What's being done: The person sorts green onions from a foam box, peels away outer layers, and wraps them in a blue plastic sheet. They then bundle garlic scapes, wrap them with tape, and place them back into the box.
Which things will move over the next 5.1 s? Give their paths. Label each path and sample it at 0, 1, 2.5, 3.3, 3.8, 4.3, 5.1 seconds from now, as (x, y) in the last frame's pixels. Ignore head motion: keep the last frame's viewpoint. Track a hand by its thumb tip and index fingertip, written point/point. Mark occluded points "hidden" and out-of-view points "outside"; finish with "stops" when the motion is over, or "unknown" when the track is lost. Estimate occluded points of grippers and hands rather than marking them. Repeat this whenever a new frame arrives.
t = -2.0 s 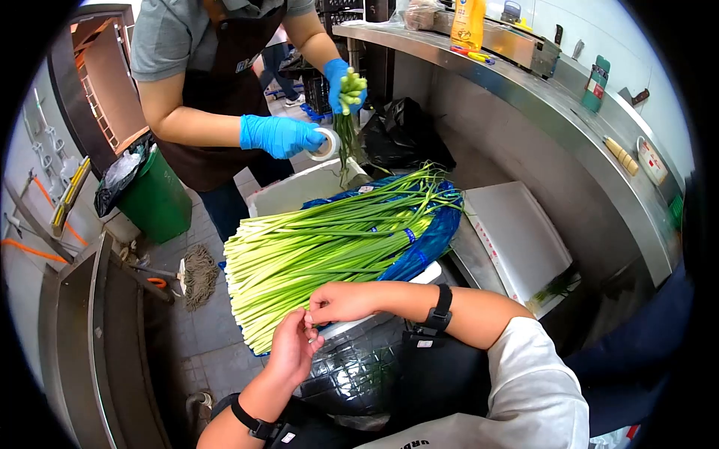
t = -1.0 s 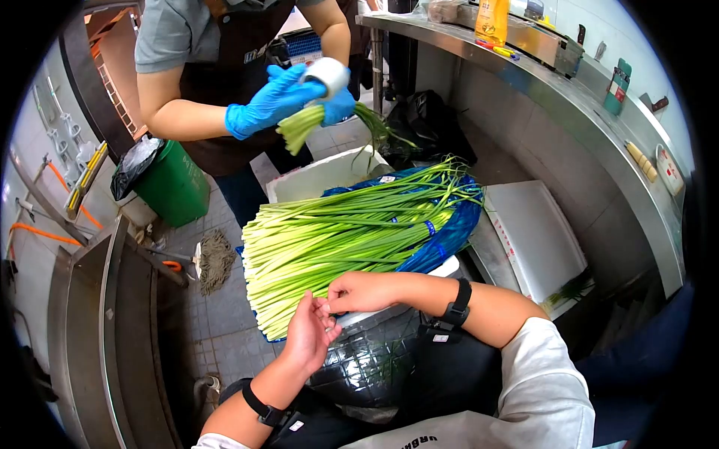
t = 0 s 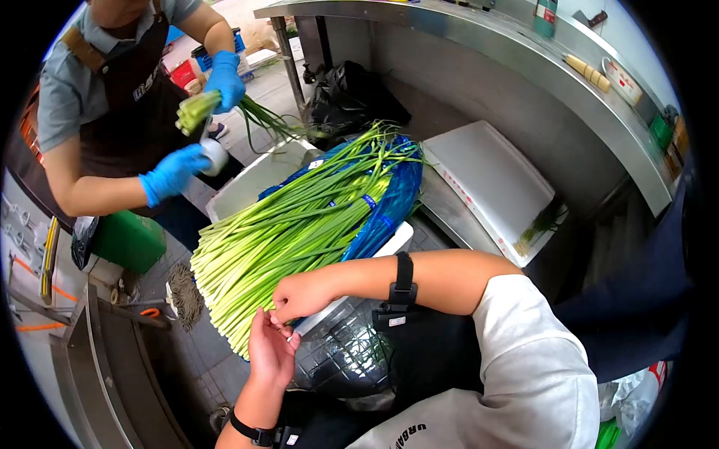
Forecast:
left hand: (259, 305)/(273, 314) (263, 304)/(274, 311) (259, 308)/(271, 314) (274, 311)/(282, 317) (277, 313)/(284, 317) (289, 315)/(296, 322) unknown
right hand: (277, 321)/(292, 317) (370, 152)/(369, 153) (312, 185)/(317, 189) (307, 200)/(312, 203) (308, 200)/(311, 202) (306, 203)/(309, 206) (305, 204)/(306, 208)

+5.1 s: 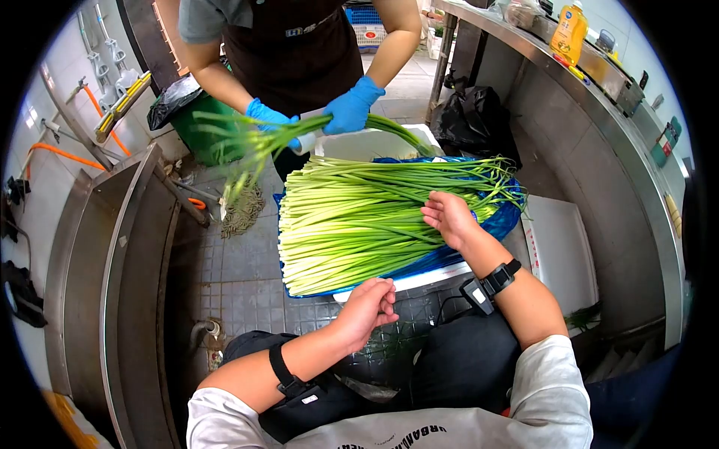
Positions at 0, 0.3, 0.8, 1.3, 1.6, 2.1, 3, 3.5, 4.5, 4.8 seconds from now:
right hand: (433, 190)/(428, 193) (432, 190)/(429, 194) (430, 192)/(428, 194) (430, 191)/(427, 195) (430, 190)/(426, 195) (430, 191)/(426, 196) (428, 191)/(425, 196) (430, 190)/(427, 193) (397, 235)/(399, 214) (388, 216)/(397, 196)

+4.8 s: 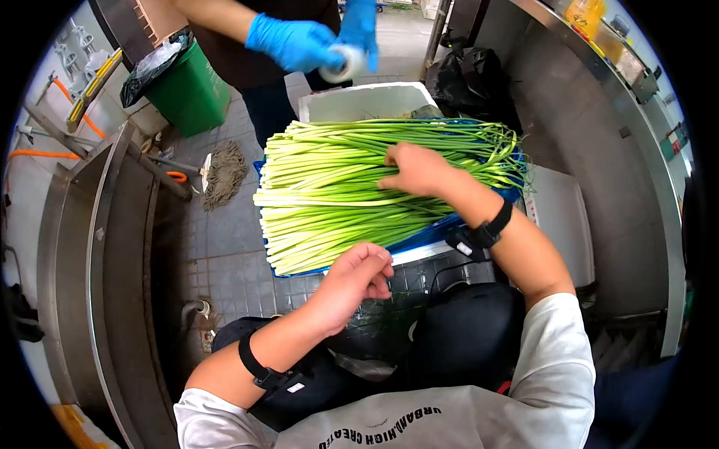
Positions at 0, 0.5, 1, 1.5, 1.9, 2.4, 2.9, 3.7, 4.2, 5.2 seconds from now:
roll of clear tape: (342, 63) (342, 63) (342, 63) (429, 19) (494, 1) outside (625, 44) (650, 111) stops
left hand: (385, 253)/(390, 264) (380, 250)/(386, 260) (382, 256)/(387, 267) (383, 246)/(386, 259) (373, 239)/(379, 246) (370, 238)/(377, 248) (381, 246)/(387, 256) (395, 253)/(399, 263) (377, 247)/(383, 257) (382, 253)/(389, 260)
right hand: (386, 187)/(395, 163) (350, 154)/(351, 131) (447, 60)/(453, 52) (533, 2)/outside (543, 2)/outside outside (620, 39)/(623, 39) (407, 119)/(409, 84) (359, 146)/(360, 123) (360, 137)/(360, 121)

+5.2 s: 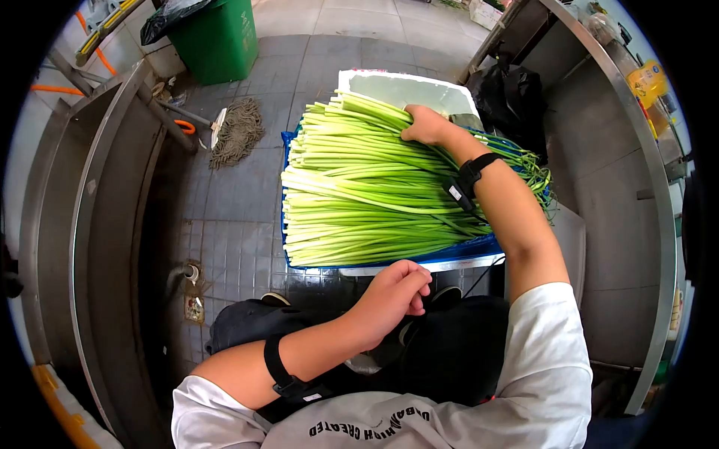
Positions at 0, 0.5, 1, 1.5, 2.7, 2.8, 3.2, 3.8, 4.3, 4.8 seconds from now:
loose bunch of garlic scapes: (413, 126) (415, 128) (419, 127) (419, 127) (577, 84) (609, 91) hidden hidden (639, 276) (553, 301)
left hand: (425, 273)/(428, 280) (427, 271)/(428, 278) (428, 271)/(430, 277) (429, 269)/(430, 276) (423, 264)/(423, 266) (423, 266)/(424, 265) (428, 260)/(420, 248) unknown
right hand: (404, 133)/(406, 114) (403, 134)/(406, 113) (407, 128)/(408, 117) (404, 130)/(407, 112) (560, 47)/(563, 60) (601, 44)/(603, 60) unknown

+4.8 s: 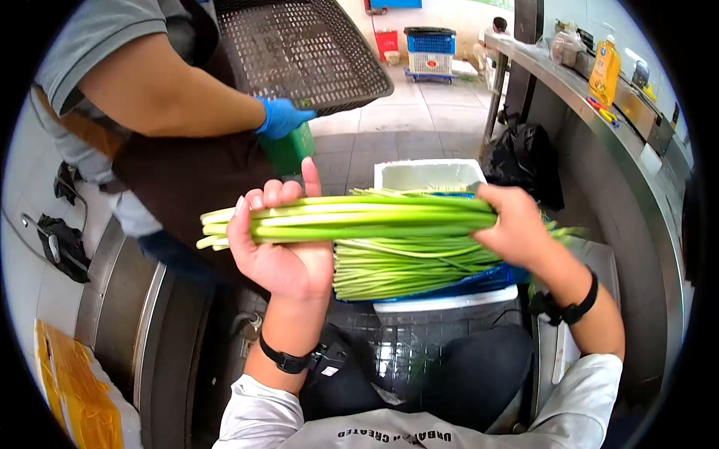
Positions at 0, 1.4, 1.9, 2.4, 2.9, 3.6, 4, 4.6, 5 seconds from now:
loose bunch of garlic scapes: (393, 216) (425, 236) (403, 254) (360, 291) (341, 281) (379, 267) (352, 260) (314, 252) (330, 255)
taped bundle of garlic scapes: (409, 255) (409, 255) (409, 255) (409, 255) (400, 240) (445, 228) (422, 210) (400, 238) (396, 246)
left hand: (242, 194)/(262, 206) (296, 226)/(313, 213) (302, 231)/(332, 229) (302, 263)/(305, 278) (311, 252)/(317, 268) (395, 244)/(397, 258) (362, 239)/(369, 260) (287, 225)/(305, 245) (256, 228)/(283, 239)
right hand: (475, 224)/(478, 205) (473, 249)/(483, 234) (432, 264)/(439, 251) (387, 264)/(404, 258) (388, 244)/(391, 232) (420, 246)/(422, 225) (397, 223)/(403, 209) (368, 231)/(376, 222) (403, 297)/(409, 291)

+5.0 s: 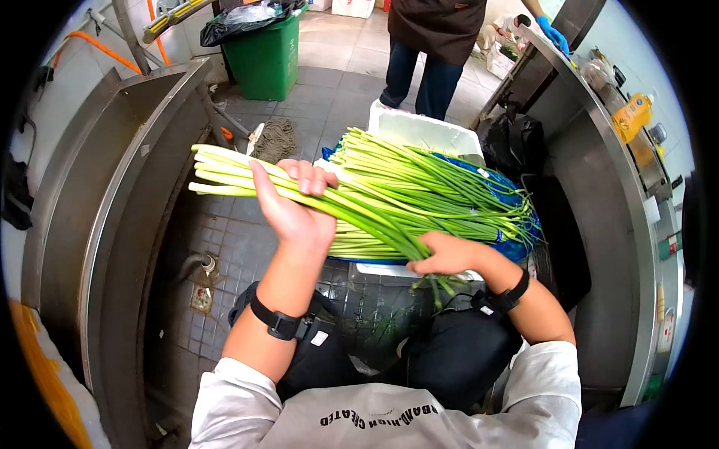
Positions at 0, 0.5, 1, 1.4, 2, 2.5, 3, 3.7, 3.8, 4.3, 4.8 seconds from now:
roll of clear tape: (652, 210) (652, 210) (652, 210) (652, 210) (631, 178) (593, 135) (407, 203) (408, 202) (406, 201) (407, 206) (422, 199)
loose bunch of garlic scapes: (343, 207) (407, 191) (423, 194) (435, 186) (416, 211) (423, 215) (403, 237) (387, 227) (387, 226) (383, 229) (392, 230)
left hand: (251, 157)/(290, 177) (265, 156)/(279, 177) (254, 149)/(257, 172) (296, 142)/(305, 159) (311, 152)/(313, 173) (320, 149)/(323, 172) (395, 212)/(373, 169) (399, 204)/(385, 172) (408, 210)/(391, 173) (399, 199)/(393, 182) (399, 204)/(395, 192)
right hand: (412, 267)/(415, 260) (472, 210)/(475, 195) (464, 210)/(469, 197) (467, 199)/(474, 189) (651, 190)/(656, 187) (591, 153)/(603, 149) (408, 201)/(420, 207) (417, 224)/(421, 207) (413, 227)/(418, 210) (412, 232)/(416, 215) (420, 226)/(429, 210)

